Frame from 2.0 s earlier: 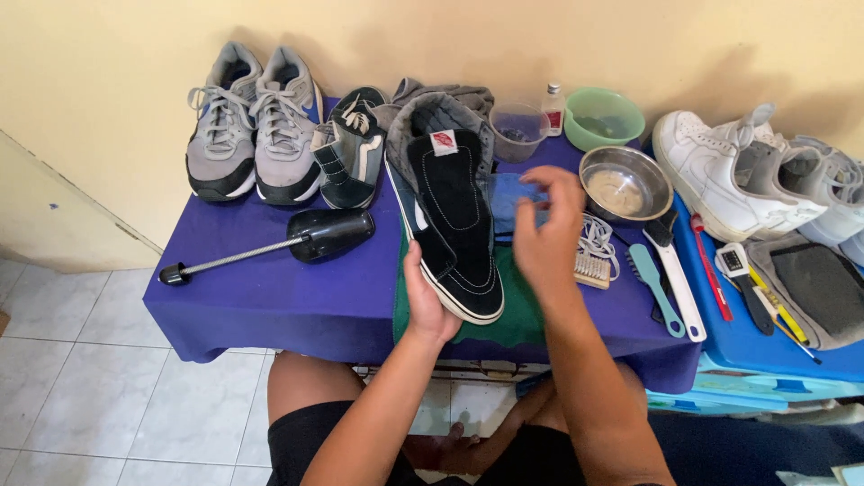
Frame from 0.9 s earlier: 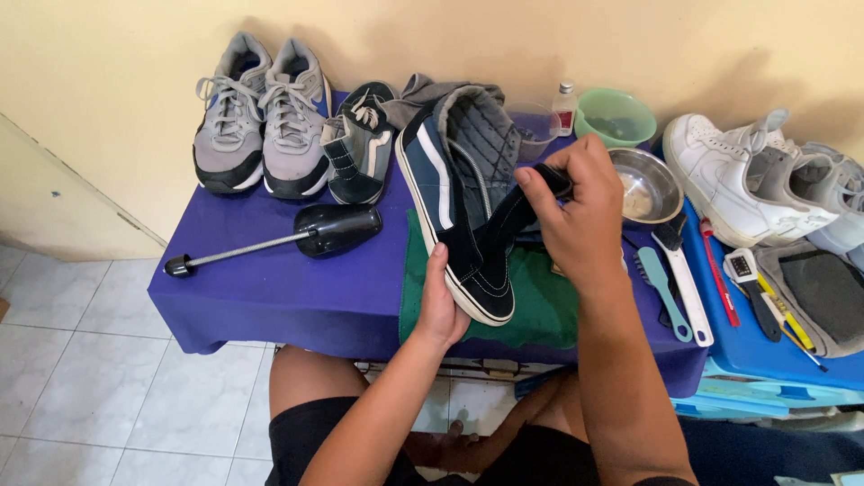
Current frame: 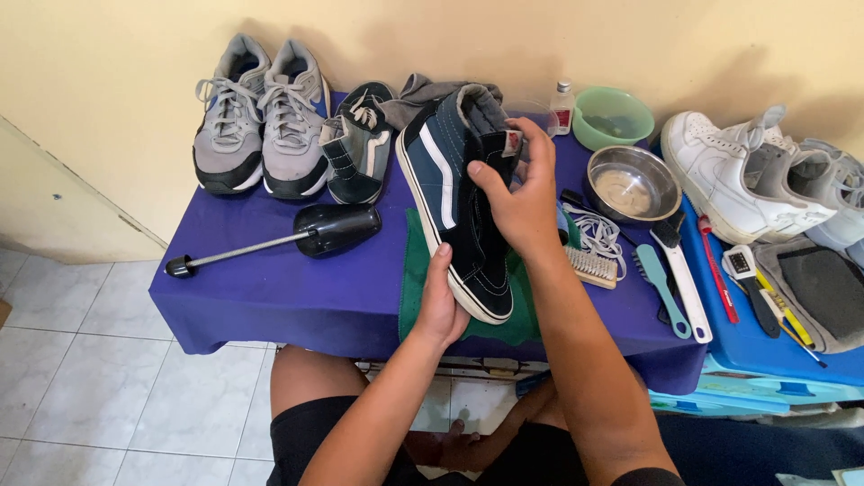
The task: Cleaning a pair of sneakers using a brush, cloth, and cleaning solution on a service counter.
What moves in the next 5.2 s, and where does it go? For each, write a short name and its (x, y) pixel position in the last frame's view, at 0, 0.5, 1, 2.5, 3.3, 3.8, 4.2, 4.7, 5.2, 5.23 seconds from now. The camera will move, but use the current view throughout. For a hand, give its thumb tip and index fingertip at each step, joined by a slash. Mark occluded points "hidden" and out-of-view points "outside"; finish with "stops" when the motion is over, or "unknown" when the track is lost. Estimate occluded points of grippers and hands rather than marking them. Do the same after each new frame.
black and navy high-top sneaker without laces: (456, 203) (458, 202) (457, 201) (446, 166) (493, 210) (362, 125) (289, 136) (311, 130) (355, 112) (356, 112)
gray microfiber cloth: (420, 92) (420, 92) (420, 92) (420, 92) (420, 92) (420, 92) (444, 96) (437, 104) (443, 130) (439, 131)
left hand: (448, 246)/(470, 231) (446, 246)/(471, 233) (440, 243)/(466, 228) (480, 243)/(440, 192) (445, 298)/(415, 202) (368, 189)/(324, 180) (307, 201)/(269, 198) (341, 201)/(296, 188) (376, 174)/(337, 164) (376, 175)/(337, 164)
right hand: (474, 162)/(511, 122) (493, 165)/(535, 114) (475, 171)/(551, 122) (518, 259)/(544, 212) (603, 175)/(551, 173) (463, 166)/(455, 152) (436, 149)/(432, 102) (454, 103)/(448, 101) (444, 112)/(454, 72) (439, 122)/(449, 78)

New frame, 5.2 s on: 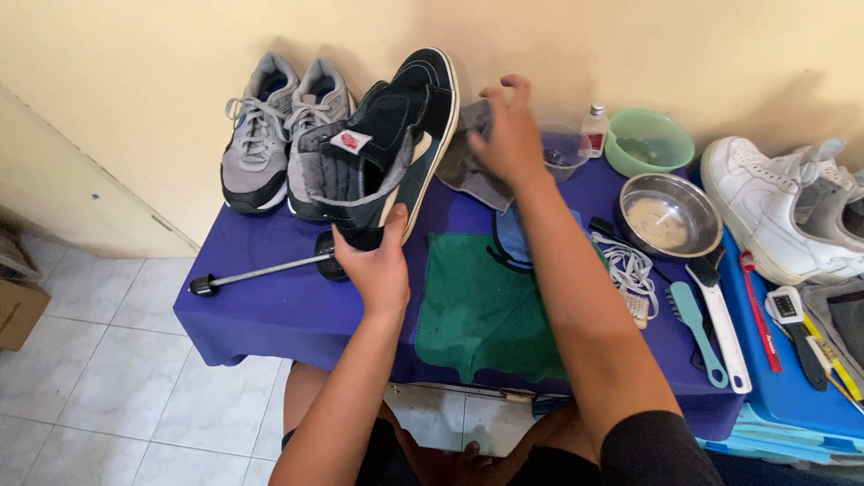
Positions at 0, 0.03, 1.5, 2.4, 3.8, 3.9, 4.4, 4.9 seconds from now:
black and navy high-top sneaker without laces: (381, 149) (382, 148) (445, 159) (483, 194) stops
gray microfiber cloth: (470, 159) (465, 159) (595, 106) (637, 113) (675, 432) (724, 455) outside hidden
left hand: (399, 205)/(360, 192) (399, 205)/(360, 191) (452, 203)/(407, 176) (480, 212)/(414, 177) (445, 228)/(465, 204) (404, 221)/(437, 197) (379, 252)/(383, 241) (342, 243)/(360, 229)
right hand: (471, 134)/(483, 95) (466, 143)/(477, 100) (622, 108)/(637, 84) (656, 113)/(643, 89) (646, 255)/(635, 233) (684, 252)/(674, 227) (701, 280)/(669, 280) (733, 277)/(754, 246)

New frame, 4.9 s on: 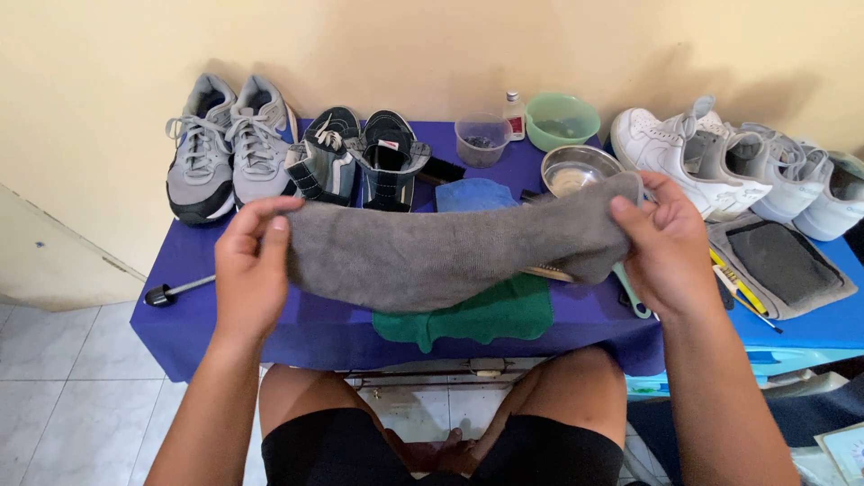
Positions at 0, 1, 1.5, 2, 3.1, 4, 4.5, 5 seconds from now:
gray microfiber cloth: (452, 250) (446, 207) (444, 239) (441, 255) (459, 294) (446, 248) (461, 244) (454, 274)
left hand: (282, 218)/(297, 205) (285, 179)/(282, 154) (290, 187)/(277, 183) (290, 206)/(281, 202) (448, 237)/(468, 232) (381, 195)/(397, 188) (384, 188)/(396, 187) (378, 207)/(389, 218)
right hand: (617, 204)/(632, 178) (620, 187)/(630, 167) (617, 184)/(625, 171) (613, 206)/(614, 195) (477, 241)/(472, 222) (505, 257)/(522, 256) (528, 236)/(563, 175) (500, 234)/(485, 242)

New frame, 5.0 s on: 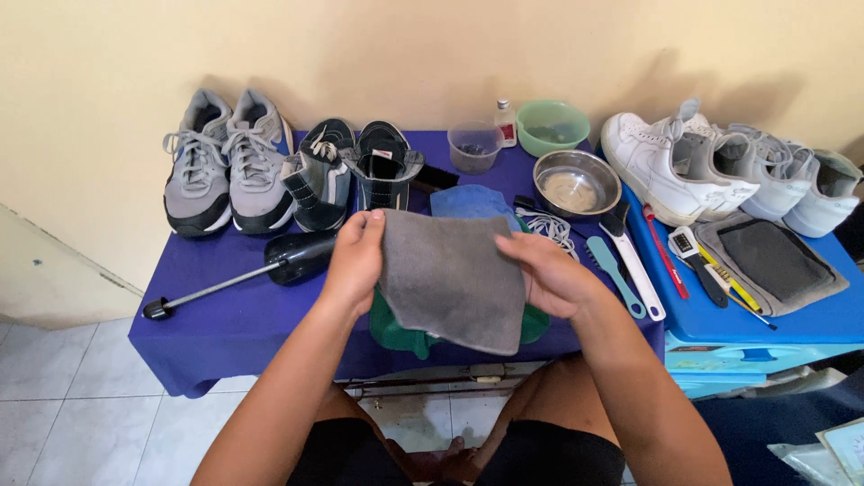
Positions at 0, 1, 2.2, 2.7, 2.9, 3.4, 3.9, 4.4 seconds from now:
gray microfiber cloth: (451, 278) (462, 267) (480, 331) (502, 290) (568, 267) (579, 262) (563, 267) (542, 248)
blue cloth with black trim: (470, 203) (470, 203) (470, 203) (470, 203) (493, 204) (500, 198) (585, 161) (743, 232)
left hand: (375, 213)/(386, 224) (425, 267)/(417, 230) (465, 330)/(480, 307) (465, 256)/(467, 250) (478, 261)/(484, 215) (469, 207)/(471, 198) (520, 169)/(542, 125) (686, 214)/(739, 192)
right hand: (496, 238)/(481, 245) (505, 268)/(499, 255) (532, 251)/(518, 227) (512, 293)/(516, 270) (570, 277)/(582, 258) (582, 268)/(594, 251) (567, 269)/(582, 254) (559, 271)/(569, 253)

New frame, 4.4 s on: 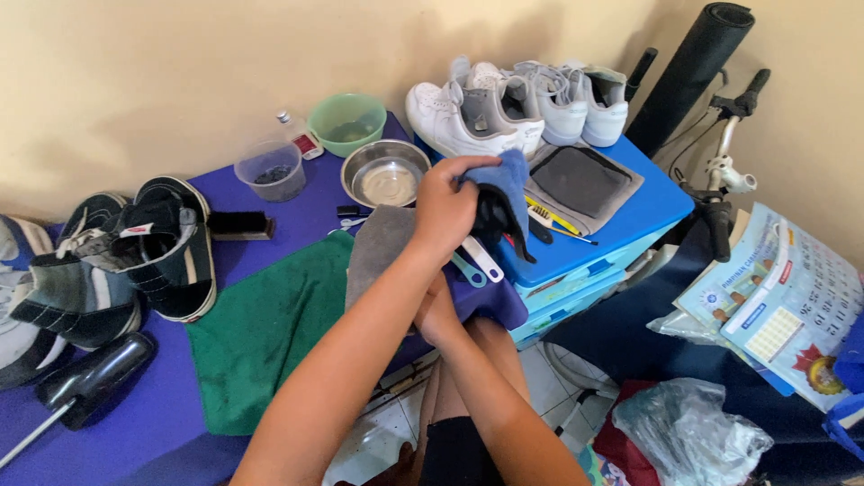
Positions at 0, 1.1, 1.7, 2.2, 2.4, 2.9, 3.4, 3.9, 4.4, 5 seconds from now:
gray microfiber cloth: (381, 254) (385, 216) (351, 131) (364, 124) (367, 124) (358, 122) (276, 205) (283, 184) (280, 184) (300, 192)
blue cloth with black trim: (499, 196) (526, 199) stops
black-bristled shoe brush: (240, 225) (240, 225) (251, 206) (221, 189) (225, 190) (223, 190) (215, 190) (222, 187) (230, 188) (230, 190)
clear plastic cup: (271, 170) (271, 170) (271, 170) (270, 165) (273, 166) (256, 161) stops
left hand: (469, 185)/(499, 151) (246, 260)/(240, 239) (250, 232)/(244, 195) (267, 221)/(274, 205) (280, 218)/(273, 190) (282, 211)/(259, 182) (269, 219)/(242, 183) (252, 210)/(246, 177) (257, 222)/(252, 186) (263, 225)/(256, 188)
right hand: (405, 270)/(409, 248) (392, 222)/(403, 191) (339, 138)/(373, 110) (338, 158)/(397, 119) (338, 156)/(401, 123) (336, 154)/(389, 119) (325, 201)/(299, 200) (327, 165)/(301, 144) (317, 178)/(289, 165) (310, 232)/(283, 209)

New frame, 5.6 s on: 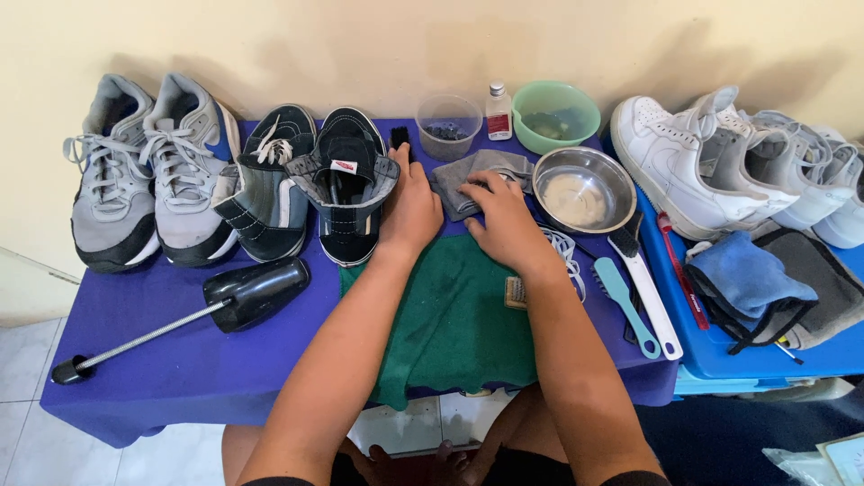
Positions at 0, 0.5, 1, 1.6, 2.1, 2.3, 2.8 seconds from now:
black high-top sneaker with white laces: (267, 186) (267, 186) (267, 186) (272, 189) (267, 180) (231, 166) (221, 189)
wooden scrub brush: (516, 292) (516, 292) (516, 292) (524, 290) (655, 266) (670, 283) (596, 287)
left hand: (428, 192)/(417, 164) (428, 201)/(418, 159) (447, 186)/(450, 181) (270, 194)/(229, 189) (249, 185)/(231, 168) (203, 171)/(190, 159) (163, 228)/(124, 227)
right hand: (470, 221)/(461, 190) (469, 220)/(460, 192) (486, 206)/(476, 193) (535, 318)/(526, 271) (642, 280)/(695, 243) (663, 296)/(702, 265) (587, 307)/(619, 270)

